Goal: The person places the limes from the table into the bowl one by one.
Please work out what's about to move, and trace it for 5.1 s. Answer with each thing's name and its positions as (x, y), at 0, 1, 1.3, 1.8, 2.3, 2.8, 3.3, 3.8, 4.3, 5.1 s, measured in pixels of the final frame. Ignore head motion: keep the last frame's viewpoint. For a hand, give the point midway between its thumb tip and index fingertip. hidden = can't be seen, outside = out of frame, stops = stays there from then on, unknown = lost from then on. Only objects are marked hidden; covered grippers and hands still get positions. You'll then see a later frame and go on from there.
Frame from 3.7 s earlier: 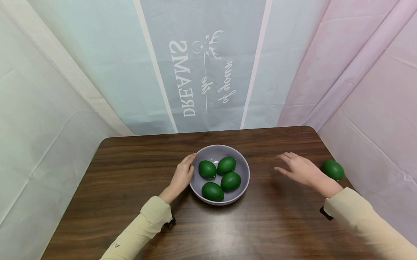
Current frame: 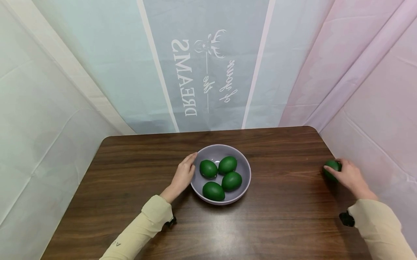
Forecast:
green lime: (333, 170) (325, 168) (320, 165) (312, 163) (305, 159) (298, 157) (292, 157) (284, 156) (278, 156) (265, 155)
right hand: (338, 164) (327, 165) (322, 163) (313, 161) (306, 158) (298, 156) (292, 154) (284, 154) (277, 154) (263, 155)

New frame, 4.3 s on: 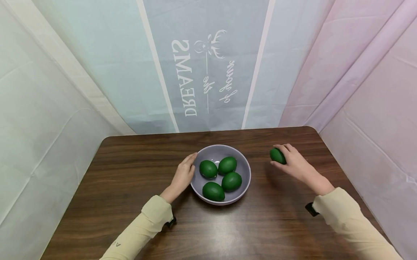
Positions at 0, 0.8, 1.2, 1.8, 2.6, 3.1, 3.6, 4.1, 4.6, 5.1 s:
green lime: (278, 156) (265, 156) (258, 156) (247, 156) (231, 160) (222, 165) (215, 170) (216, 175) stops
right hand: (277, 154) (263, 155) (255, 156) (244, 156) (228, 160) (218, 164) (213, 172) (213, 178) stops

